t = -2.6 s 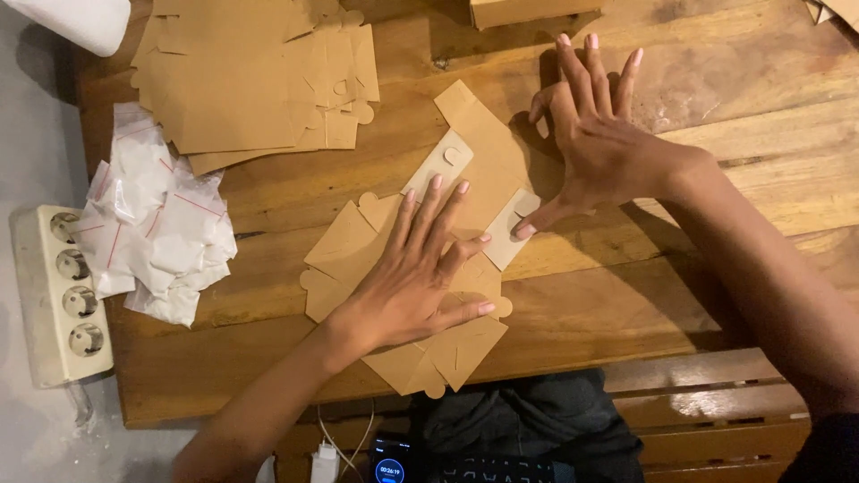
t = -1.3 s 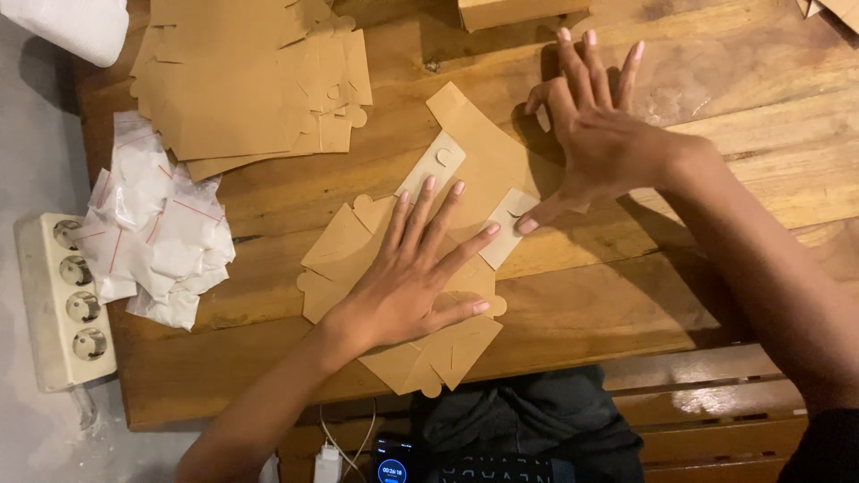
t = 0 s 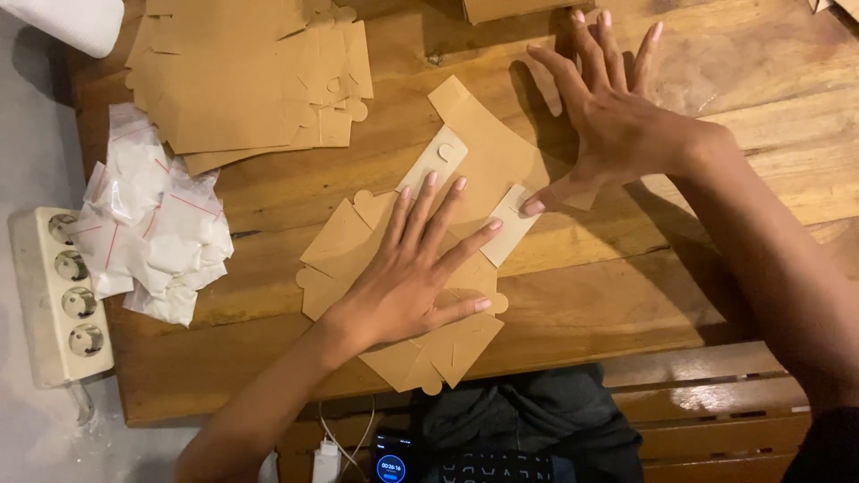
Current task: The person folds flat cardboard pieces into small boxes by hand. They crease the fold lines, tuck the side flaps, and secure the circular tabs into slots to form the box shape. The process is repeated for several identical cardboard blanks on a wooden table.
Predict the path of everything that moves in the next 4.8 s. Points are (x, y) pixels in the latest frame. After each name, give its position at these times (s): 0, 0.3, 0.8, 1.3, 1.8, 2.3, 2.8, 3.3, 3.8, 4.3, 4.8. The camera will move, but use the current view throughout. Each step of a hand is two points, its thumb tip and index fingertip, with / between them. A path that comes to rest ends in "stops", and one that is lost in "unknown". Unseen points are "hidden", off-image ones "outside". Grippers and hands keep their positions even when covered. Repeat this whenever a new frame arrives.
flat die-cut cardboard box blank: (434, 248) (434, 248) (433, 249) (475, 289) (476, 288) (478, 289) (478, 289) (480, 290) (480, 290) (482, 288) (488, 289)
left hand: (490, 303)/(500, 222) (491, 304)/(501, 223) (489, 304)/(502, 224) (508, 368)/(542, 293) (508, 367)/(543, 291) (507, 368)/(545, 290) (507, 370)/(545, 291) (510, 368)/(546, 290) (510, 368)/(546, 291) (515, 365)/(550, 287) (526, 370)/(555, 277)
right hand: (533, 218)/(528, 48) (526, 234)/(502, 59) (490, 261)/(453, 114) (525, 202)/(498, 74) (479, 227)/(484, 69) (488, 221)/(491, 67) (515, 208)/(514, 63) (465, 226)/(477, 77) (510, 206)/(492, 69) (480, 221)/(476, 103) (496, 200)/(488, 92)

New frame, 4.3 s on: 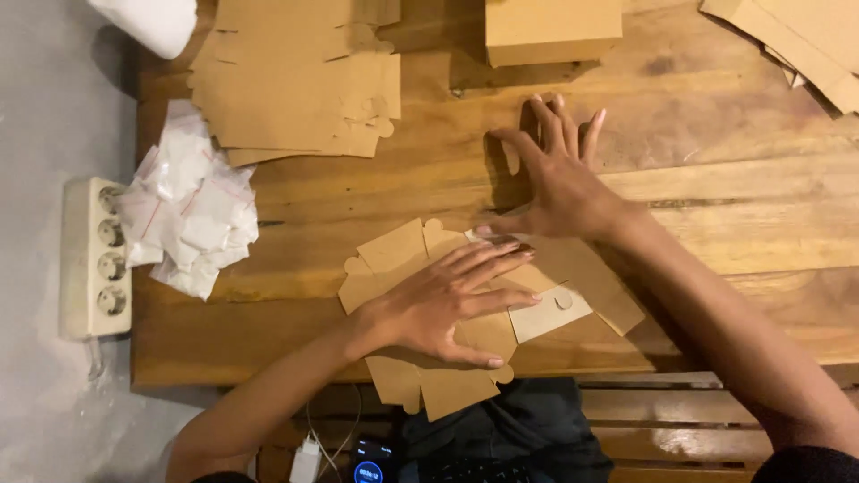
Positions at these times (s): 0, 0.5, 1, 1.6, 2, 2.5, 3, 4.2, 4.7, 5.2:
flat die-cut cardboard box blank: (478, 293) (483, 295) (484, 300) (468, 279) (437, 243) (432, 203) (446, 170) (505, 216) (502, 220) (467, 251)
left hand: (500, 364)/(538, 297) (510, 371)/(544, 289) (509, 363)/(541, 292) (512, 335)/(516, 253) (463, 185)/(421, 127) (371, 132)/(368, 118) (361, 174)/(352, 176) (482, 284)/(496, 273) (494, 275)/(502, 208) (486, 225)/(478, 178)
right hand: (482, 234)/(489, 131) (498, 218)/(501, 124) (505, 220)/(506, 109) (484, 190)/(505, 119) (538, 141)/(531, 138) (526, 178)/(516, 159) (563, 121)/(545, 124) (578, 193)/(584, 187) (558, 157)/(547, 151) (514, 219)/(494, 207)

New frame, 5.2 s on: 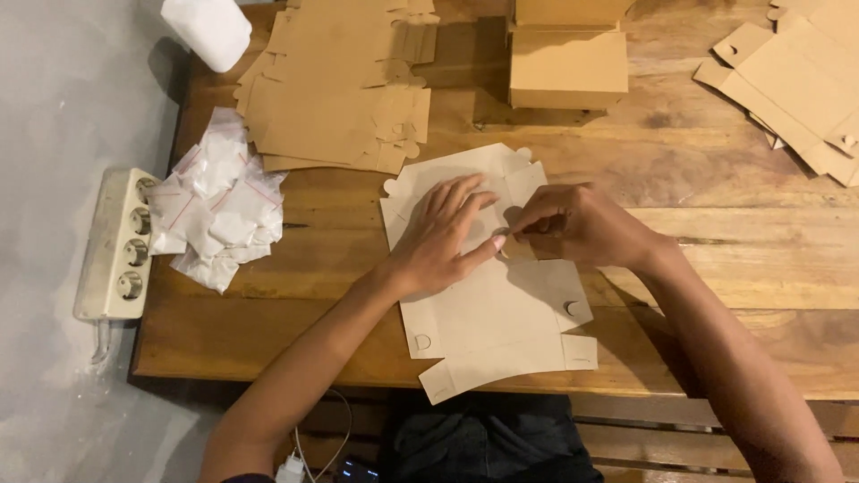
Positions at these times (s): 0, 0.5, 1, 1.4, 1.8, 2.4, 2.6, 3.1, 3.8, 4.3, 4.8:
flat die-cut cardboard box blank: (481, 268) (464, 287) stops
left hand: (502, 245)/(496, 204) (488, 277)/(480, 188) (484, 263)/(467, 187) (479, 271)/(468, 189) (483, 273)/(468, 189) stops
right hand: (527, 243)/(509, 230) (518, 259)/(489, 184) (492, 293)/(472, 192) (489, 265)/(473, 191) (497, 282)/(476, 192) (498, 298)/(476, 189) (492, 281)/(477, 191) (489, 264)/(475, 190) (495, 276)/(477, 189) (498, 279)/(476, 189) (489, 268)/(477, 192)

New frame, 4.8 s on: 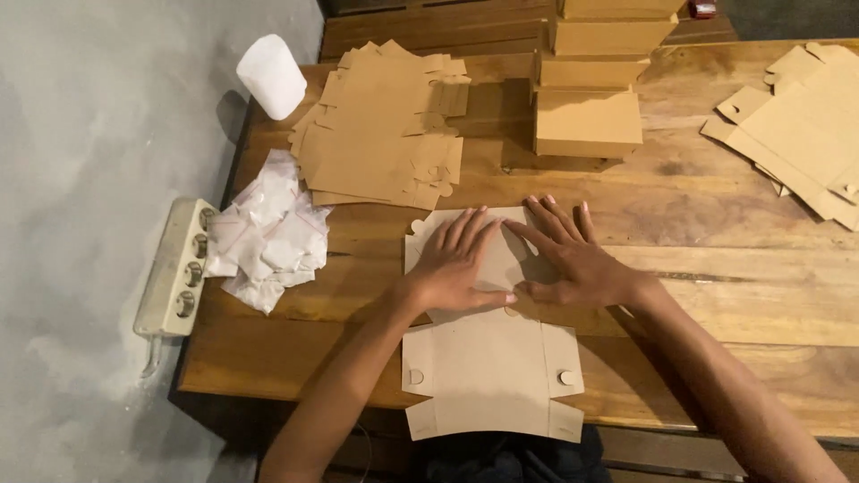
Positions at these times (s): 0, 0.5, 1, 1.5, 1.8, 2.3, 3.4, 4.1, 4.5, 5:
flat die-cut cardboard box blank: (489, 319) (486, 315) (486, 314) (486, 314) (481, 320) (474, 315) (502, 317) (503, 318) (501, 314) (509, 307)
left hand: (513, 305)/(497, 223) (514, 303)/(498, 221) (514, 301)/(498, 218) (510, 300)/(498, 219) (472, 273)/(485, 216) (409, 305)/(410, 289) (426, 293)/(421, 264) (434, 301)/(415, 294) (443, 298)/(450, 289) (460, 283)/(454, 268)
right hand: (517, 297)/(506, 227) (528, 318)/(504, 228) (524, 308)/(502, 228) (518, 299)/(505, 226) (522, 315)/(488, 249) (505, 317)/(456, 284) (476, 269)/(464, 259) (480, 272)/(468, 264) (489, 257)/(472, 254) (477, 293)/(456, 240)

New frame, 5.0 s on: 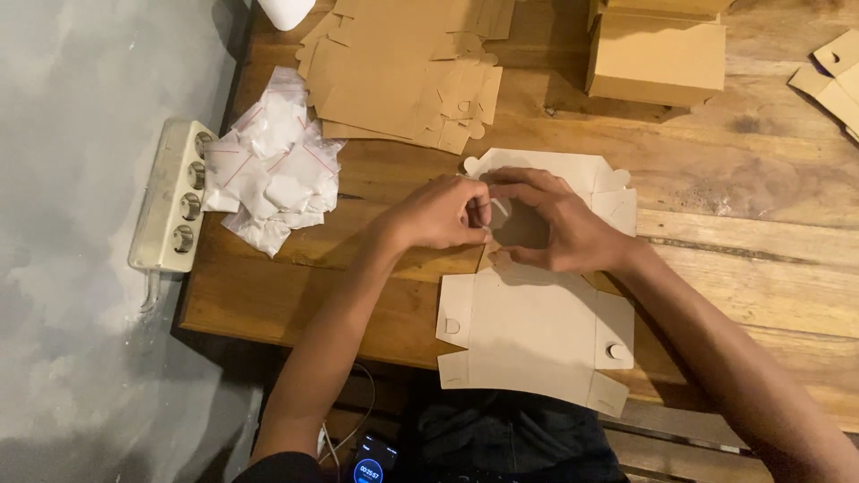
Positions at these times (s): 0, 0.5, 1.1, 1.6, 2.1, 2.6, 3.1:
left hand: (485, 242)/(479, 225) (478, 267)/(484, 224) (484, 242)/(483, 218) (478, 268)/(483, 221) (485, 250)/(485, 221) (478, 272)/(485, 221) (491, 242)/(487, 222)
right hand: (505, 255)/(486, 194) (497, 274)/(483, 191) (483, 259)/(482, 187) (483, 277)/(479, 188) (497, 267)/(480, 188) (500, 267)/(482, 188) (496, 261)/(482, 181)

